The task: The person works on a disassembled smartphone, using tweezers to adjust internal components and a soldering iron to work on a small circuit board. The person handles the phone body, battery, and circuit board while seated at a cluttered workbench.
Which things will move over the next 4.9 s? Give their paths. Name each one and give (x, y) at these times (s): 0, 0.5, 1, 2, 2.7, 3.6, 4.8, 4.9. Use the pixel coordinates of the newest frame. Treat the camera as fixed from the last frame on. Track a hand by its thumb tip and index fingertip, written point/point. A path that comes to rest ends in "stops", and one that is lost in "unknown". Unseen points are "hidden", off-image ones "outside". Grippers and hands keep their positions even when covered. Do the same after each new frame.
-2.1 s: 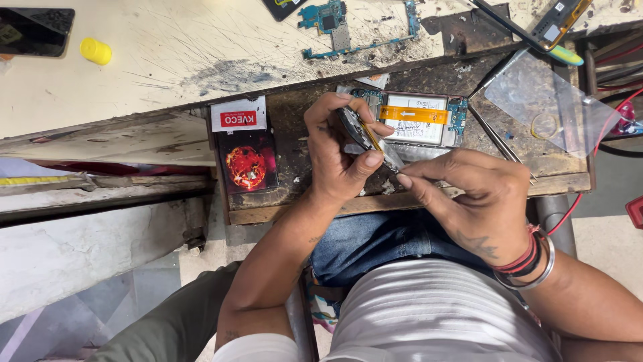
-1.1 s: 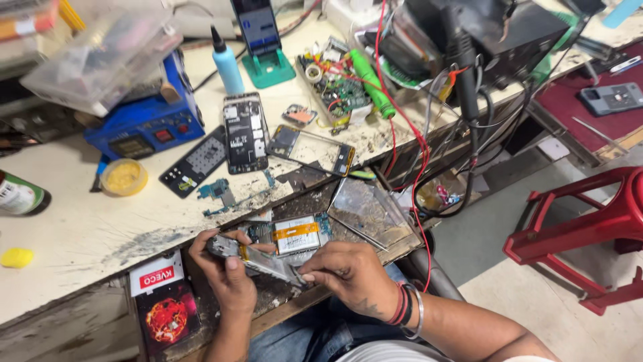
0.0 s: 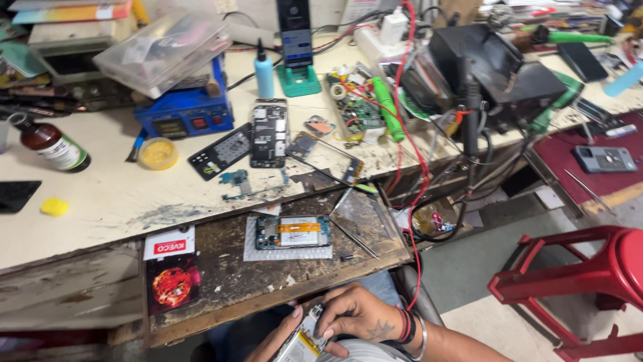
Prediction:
open smartphone body with yellow-edged white battery: (301, 342) (209, 254) (176, 146) (192, 203) (241, 150) (194, 149) (230, 178) (231, 177)
small thin metal blade: hidden hidden hidden hidden hidden (223, 143) (235, 173) (235, 170)
left hand: (298, 308)/(327, 294) (181, 223)/(224, 236) (143, 149)/(158, 146) (172, 194)/(182, 190) (225, 138)/(232, 134) (194, 135)/(202, 139) (231, 165)/(236, 170) (232, 164)/(237, 170)
right hand: (326, 337)/(322, 332) (249, 237)/(247, 239) (213, 145)/(212, 149) (278, 191)/(276, 194) (295, 137)/(288, 140) (225, 139)/(228, 141) (246, 172)/(238, 165) (247, 168)/(239, 161)

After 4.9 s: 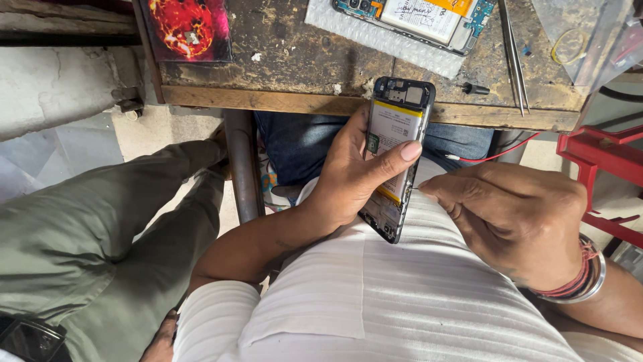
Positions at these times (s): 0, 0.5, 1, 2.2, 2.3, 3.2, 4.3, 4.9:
open smartphone body with yellow-edged white battery: (395, 159) (405, 141) (413, 141) (437, 152) (437, 150) (422, 98) (403, 110) (407, 112)
small thin metal blade: (416, 188) (428, 169) (438, 165) (459, 177) (466, 174) (476, 154) (473, 141) (469, 137)
left hand: (411, 151)/(405, 120) (421, 128)/(413, 102) (431, 126)/(421, 100) (457, 145)/(444, 113) (457, 141)/(444, 112) (417, 114)/(403, 69) (340, 91)/(404, 55) (346, 95)/(405, 57)
right hand: (438, 192)/(433, 182) (450, 175)/(446, 164) (462, 173)/(453, 161) (488, 185)/(468, 167) (490, 179)/(478, 166) (485, 158)/(493, 151) (485, 146)/(495, 138) (480, 144)/(485, 137)

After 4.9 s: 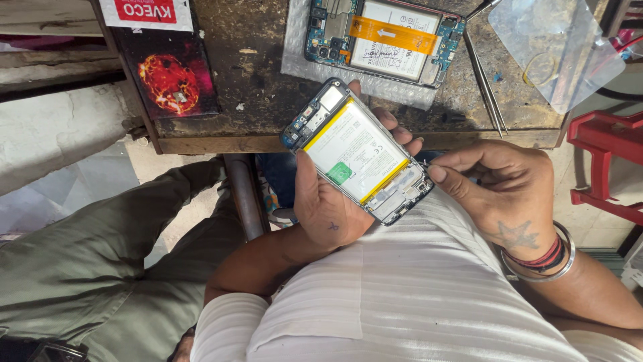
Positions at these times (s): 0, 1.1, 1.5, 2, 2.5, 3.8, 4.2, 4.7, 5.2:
open smartphone body with yellow-edged white battery: (357, 152) (355, 155) (351, 155) (349, 159) (345, 162) (344, 162) (340, 161) (335, 165) (335, 164)
small thin metal blade: (425, 166) (422, 166) (417, 165) (415, 168) (410, 171) (407, 170) (402, 170) (396, 174) (393, 172)
left hand: (295, 143)/(352, 99) (300, 146)/(354, 99) (298, 144)/(350, 101) (297, 150)/(346, 104) (292, 164)/(338, 107) (294, 168)/(340, 109) (292, 164)/(337, 107) (290, 171)/(330, 112) (292, 167)/(329, 112)
right hand: (435, 172)/(440, 165) (431, 174)/(434, 166) (428, 173)/(431, 164) (426, 177)/(425, 165) (422, 180)/(422, 170) (419, 181)/(416, 168) (414, 180)/(416, 170) (406, 179)/(411, 171) (403, 181)/(405, 173)

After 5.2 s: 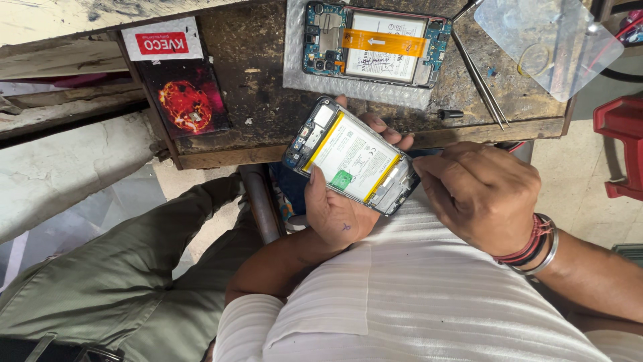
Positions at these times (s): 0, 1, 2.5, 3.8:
open smartphone body with yellow-edged white battery: (352, 156) (366, 174) (390, 265) (370, 269)
left hand: (310, 161)/(343, 105) (325, 174)/(358, 118) (349, 269)/(382, 214) (329, 276)/(353, 223)
right hand: (422, 168)/(423, 160) (437, 190)/(441, 183) (444, 250)/(444, 245) (485, 145)/(491, 136)

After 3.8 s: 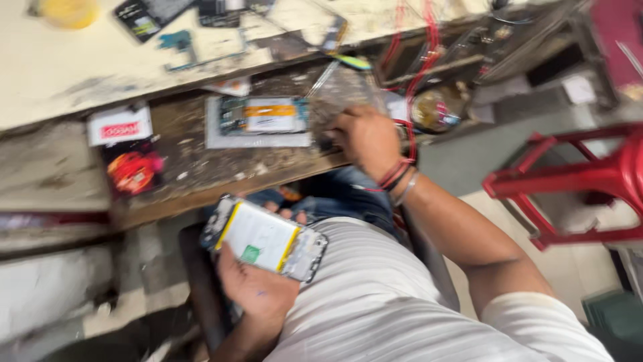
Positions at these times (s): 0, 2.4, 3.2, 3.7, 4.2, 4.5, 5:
open smartphone body with yellow-edged white battery: (263, 239) (241, 231) (191, 81) (184, 73) (187, 76) (201, 107) (207, 125)
left hand: (221, 243)/(241, 197) (199, 227)/(223, 187) (150, 67)/(189, 40) (144, 61)/(192, 43) (151, 64)/(193, 40) (167, 94)/(207, 71) (164, 113)/(204, 81)

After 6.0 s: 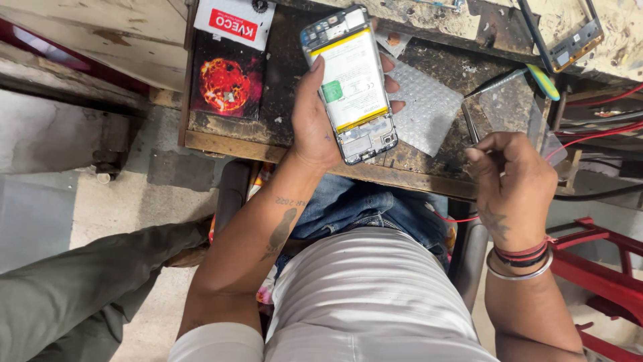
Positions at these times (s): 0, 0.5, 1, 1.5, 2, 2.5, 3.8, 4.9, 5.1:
open smartphone body with yellow-edged white battery: (350, 84) (354, 91) (350, 96) (350, 97) (352, 97) (354, 96) (354, 93) stops
small thin metal blade: (467, 147) (411, 125) (403, 124) (401, 126) (402, 126) (403, 125) (403, 122) stops
left hand: (314, 60)/(368, 34) (323, 85)/(354, 41) (322, 97)/(347, 47) (326, 99)/(349, 48) (329, 99)/(354, 48) (331, 95)/(356, 48) (329, 91)/(356, 45) (327, 85)/(355, 39) (328, 85)/(355, 38)
right hand: (469, 148)/(481, 148) (418, 128)/(424, 121) (406, 128)/(416, 123) (404, 131)/(411, 123) (406, 130)/(407, 128) (407, 128)/(414, 124) (407, 127)/(416, 122) (407, 124)/(406, 124) (405, 123)/(407, 125)

